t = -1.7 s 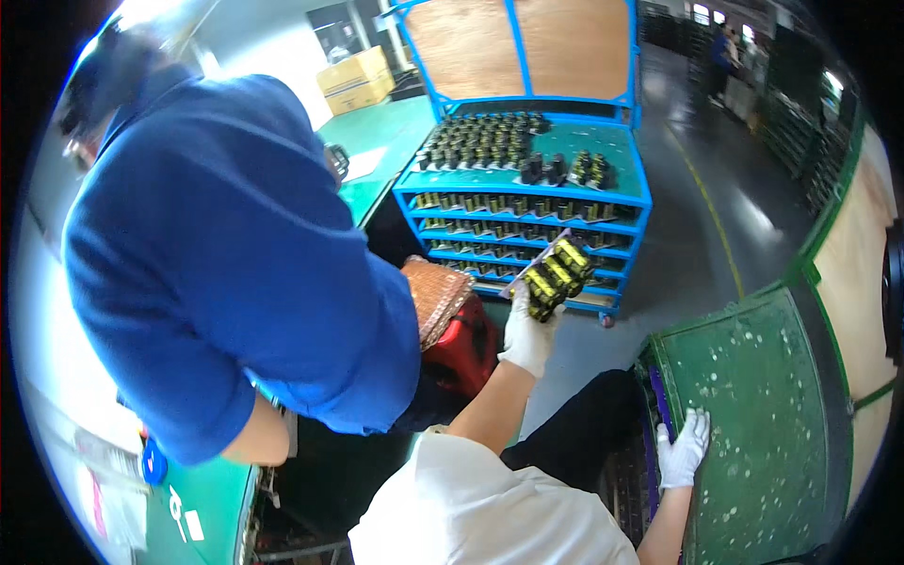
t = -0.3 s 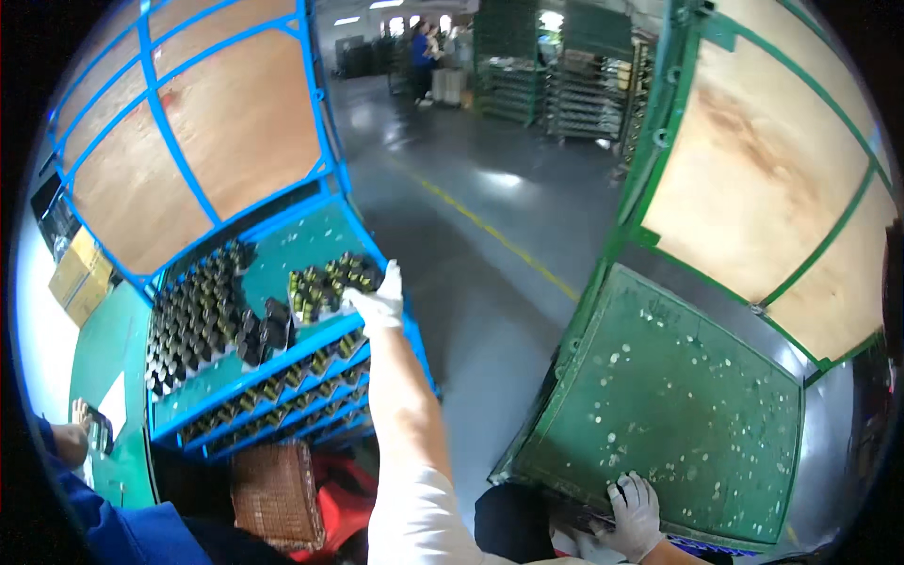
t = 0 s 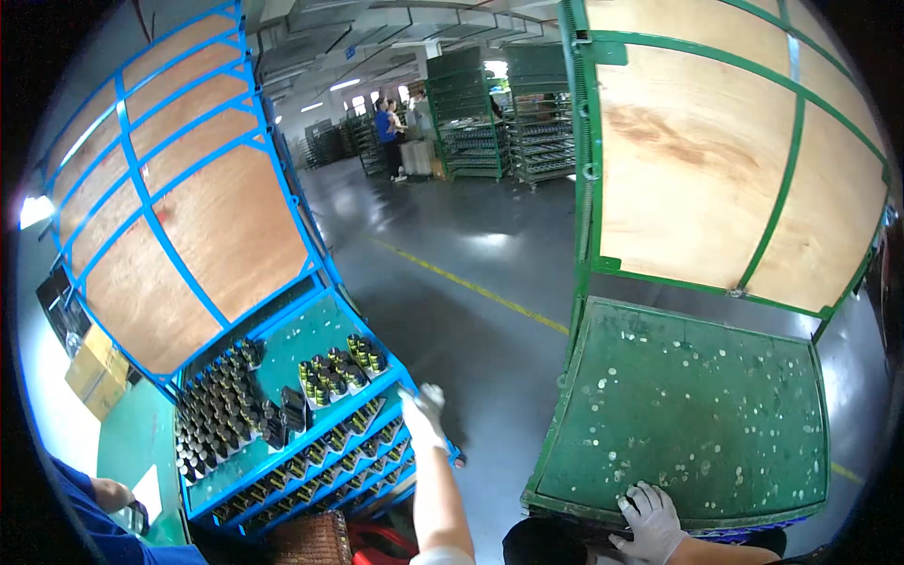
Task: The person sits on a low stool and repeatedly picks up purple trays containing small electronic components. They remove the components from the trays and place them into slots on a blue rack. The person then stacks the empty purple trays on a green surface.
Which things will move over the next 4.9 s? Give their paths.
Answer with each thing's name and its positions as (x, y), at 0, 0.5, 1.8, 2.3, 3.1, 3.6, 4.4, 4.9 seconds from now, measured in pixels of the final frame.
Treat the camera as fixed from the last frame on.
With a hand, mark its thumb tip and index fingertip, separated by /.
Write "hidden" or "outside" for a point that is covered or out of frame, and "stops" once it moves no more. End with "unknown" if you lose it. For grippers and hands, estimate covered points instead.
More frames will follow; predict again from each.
left hand: (406, 396)/(422, 383) (487, 533)/(490, 529) (658, 521)/(648, 499) (655, 526)/(668, 510) (657, 501)/(665, 511) (656, 504)/(664, 511) (674, 509)/(674, 517) (667, 504)/(672, 501)
right hand: (619, 539)/(629, 501) (625, 526)/(636, 495) (716, 549)/(716, 546) (696, 549)/(694, 549) (682, 542)/(679, 541) (681, 546)/(679, 545) (746, 548)/(752, 541) (763, 520)/(779, 506)

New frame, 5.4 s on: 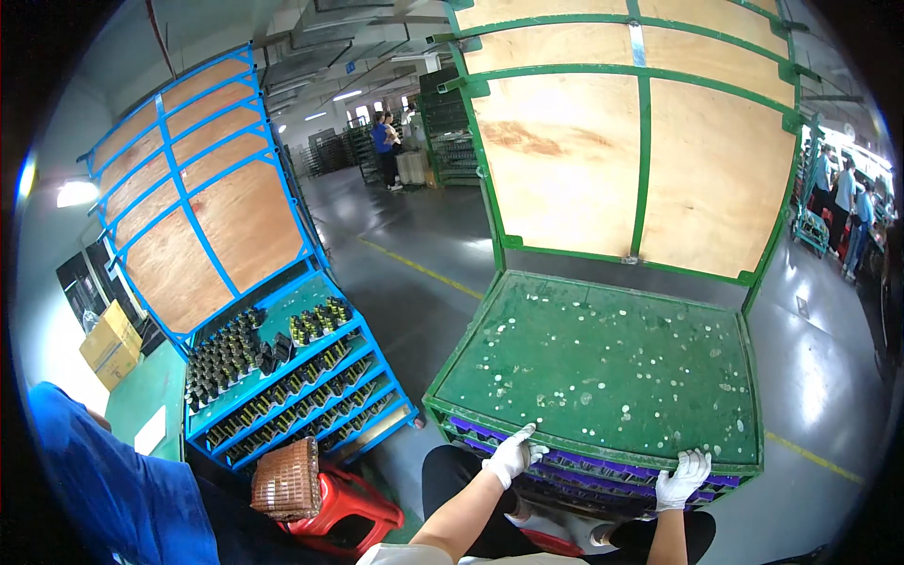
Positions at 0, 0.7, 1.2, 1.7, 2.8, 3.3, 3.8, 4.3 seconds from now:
green-framed hinged plywood shelf: (607, 364) (608, 364) (610, 352) (628, 254) (635, 217) (626, 209) (635, 223) (635, 223)
left hand: (531, 427)/(537, 426) (534, 426)/(542, 424) (531, 391)/(545, 394) (533, 224)/(555, 243) (516, 383)/(496, 368) (514, 383)/(493, 367) (517, 379)/(496, 364) (549, 391)/(541, 376)
right hand: (670, 469)/(683, 455) (671, 469)/(684, 456) (688, 440)/(711, 427) (692, 237)/(714, 207) (673, 172)/(703, 139) (632, 195)/(662, 164) (621, 401)/(620, 399) (585, 494)/(584, 494)

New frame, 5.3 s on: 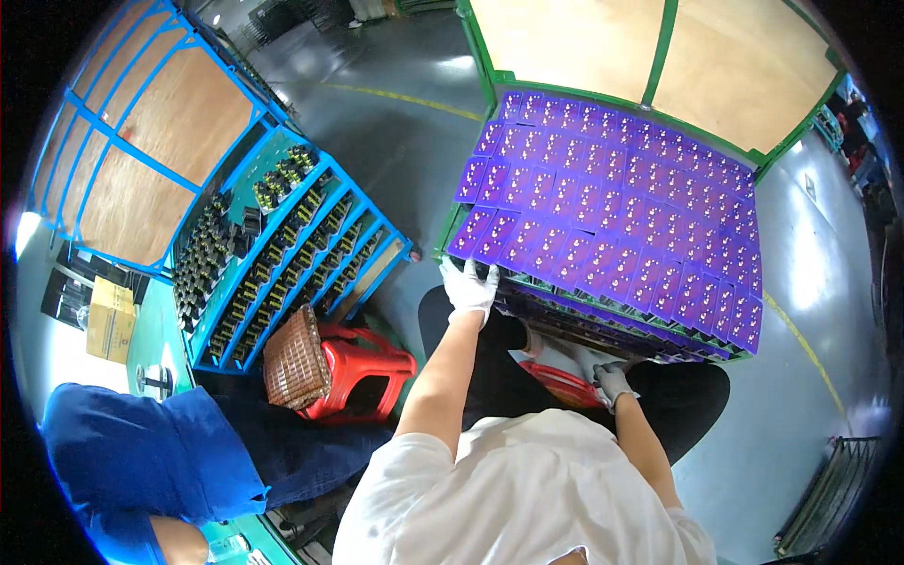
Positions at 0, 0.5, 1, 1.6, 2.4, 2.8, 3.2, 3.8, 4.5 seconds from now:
pair of purple circuit boards with capacitors: (483, 236) (486, 232) (470, 244) (631, 369) (644, 385) (630, 384) (610, 379) (519, 305) (474, 240)
left hand: (493, 271)/(473, 250) (499, 252)/(479, 237) (471, 271)/(460, 249) (570, 372)/(584, 351) (589, 402)/(585, 372) (595, 412)/(610, 393) (585, 383)/(578, 361) (480, 305)/(502, 297) (455, 246)/(483, 244)
right hand: (596, 367)/(597, 373) (596, 372)/(599, 378) (589, 365)/(592, 367) (652, 325)/(602, 302) (661, 332)/(618, 312) (650, 337)/(604, 315) (634, 344)/(594, 323) (595, 342)/(573, 325) (579, 357)/(562, 351)

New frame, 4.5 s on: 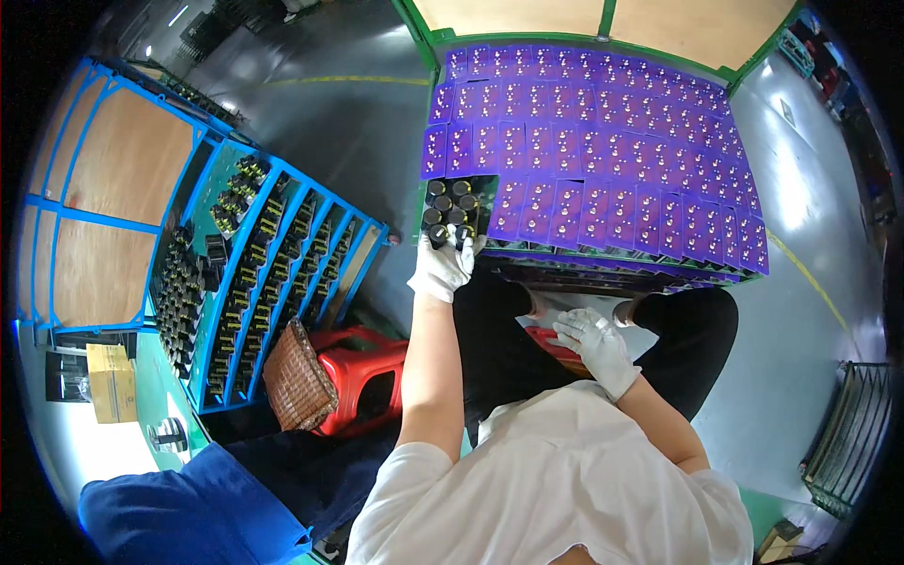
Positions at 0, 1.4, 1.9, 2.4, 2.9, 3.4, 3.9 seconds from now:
pair of purple circuit boards with capacitors: (451, 212) (427, 238) (478, 295) (462, 308) (462, 288) (410, 297) (373, 279)
left hand: (431, 222)/(461, 214) (431, 248)/(428, 227) (442, 309)/(462, 279) (431, 321)/(457, 289) (425, 283)/(443, 261) (424, 293)/(411, 275) (385, 274)/(364, 256)
right hand: (590, 317)/(570, 313) (606, 316)/(588, 318) (626, 316)/(612, 317) (608, 322)/(601, 323) stops

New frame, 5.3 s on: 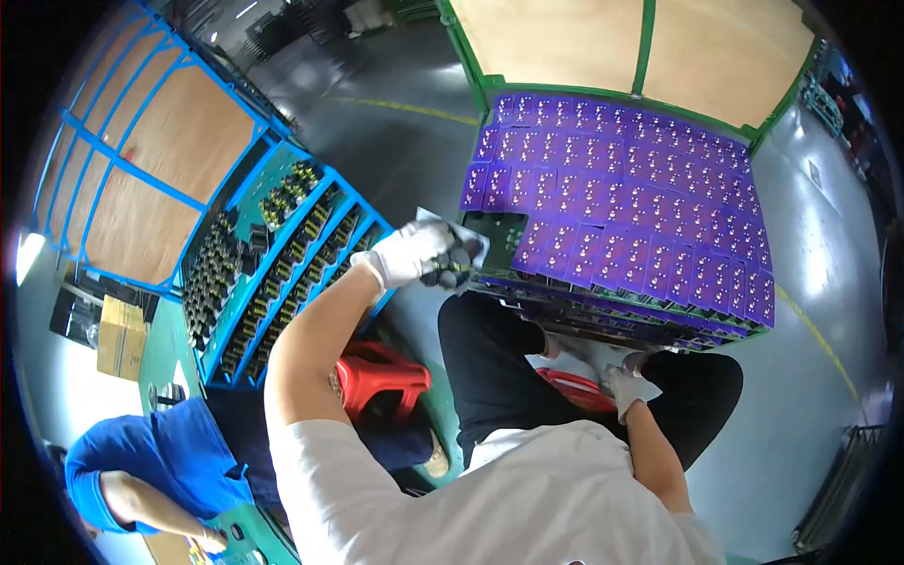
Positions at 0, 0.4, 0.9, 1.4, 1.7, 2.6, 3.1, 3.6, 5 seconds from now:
pair of purple circuit boards with capacitors: (452, 251) (482, 264) (494, 252) (495, 237) (488, 235) (491, 242) stops
pair of purple circuit boards with capacitors: (544, 249) (544, 249) (544, 249) (544, 249) (544, 249) (545, 243) (549, 233) (569, 240) (618, 355)
left hand: (450, 256)/(456, 252) (476, 262)/(497, 264) (479, 251)/(494, 239) (507, 267)/(496, 239) (500, 260)/(489, 234) (562, 274)/(545, 247) (561, 258)/(538, 251) (573, 287)/(546, 258) (567, 337)/(581, 302)
right hand: (614, 371)/(608, 369) (615, 379)/(609, 382) (608, 374)/(603, 380) (608, 373)/(603, 379) (607, 371)/(601, 378) (609, 368)/(603, 374) (571, 300)/(583, 288) (618, 288)/(590, 277) (643, 330)/(615, 317)

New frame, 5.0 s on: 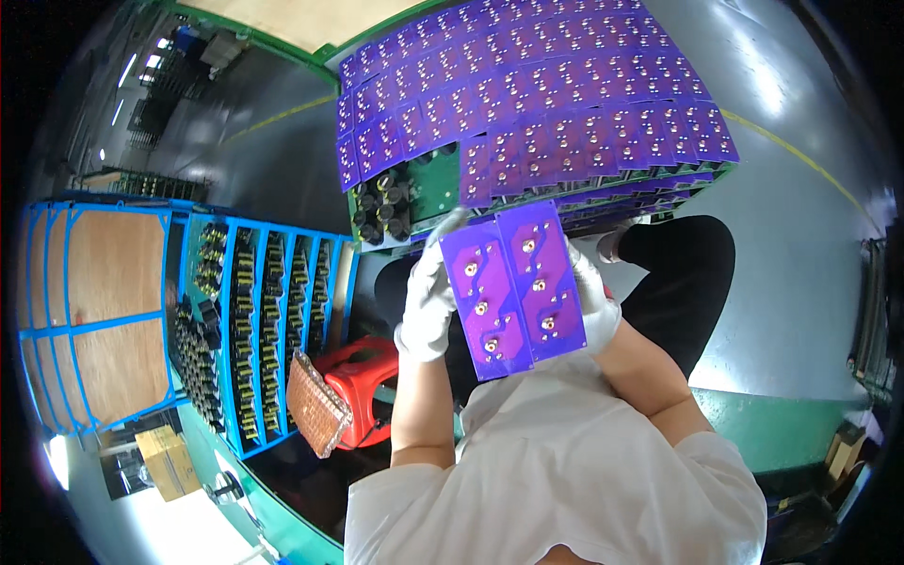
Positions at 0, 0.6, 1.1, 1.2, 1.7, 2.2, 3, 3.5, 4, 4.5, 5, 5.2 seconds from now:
pair of purple circuit boards with capacitors: (513, 290) (486, 321) (491, 313) (493, 304) (462, 266) (453, 260) (422, 206) (429, 200) (419, 204) (419, 204) hidden hidden
left hand: (453, 290)/(465, 237) (450, 297)/(483, 271) (461, 286)/(478, 272) (462, 280)/(480, 269) (425, 273)/(452, 251) (418, 278)/(458, 247) (416, 224)/(441, 206) (415, 227)/(439, 234) (424, 242)/(423, 245) (513, 305)/(511, 300) (517, 288)/(517, 277) (507, 284)/(521, 269)
right hand: (555, 234)/(515, 233) (522, 259)/(476, 271) (516, 259)/(470, 270) (521, 256)/(482, 268) (483, 284)/(491, 229) (473, 275)/(487, 217) (434, 211)/(457, 182) (446, 256)/(446, 224) (557, 236)/(557, 218) (730, 197)/(726, 195) (717, 158)/(705, 163) (716, 161)/(702, 167)

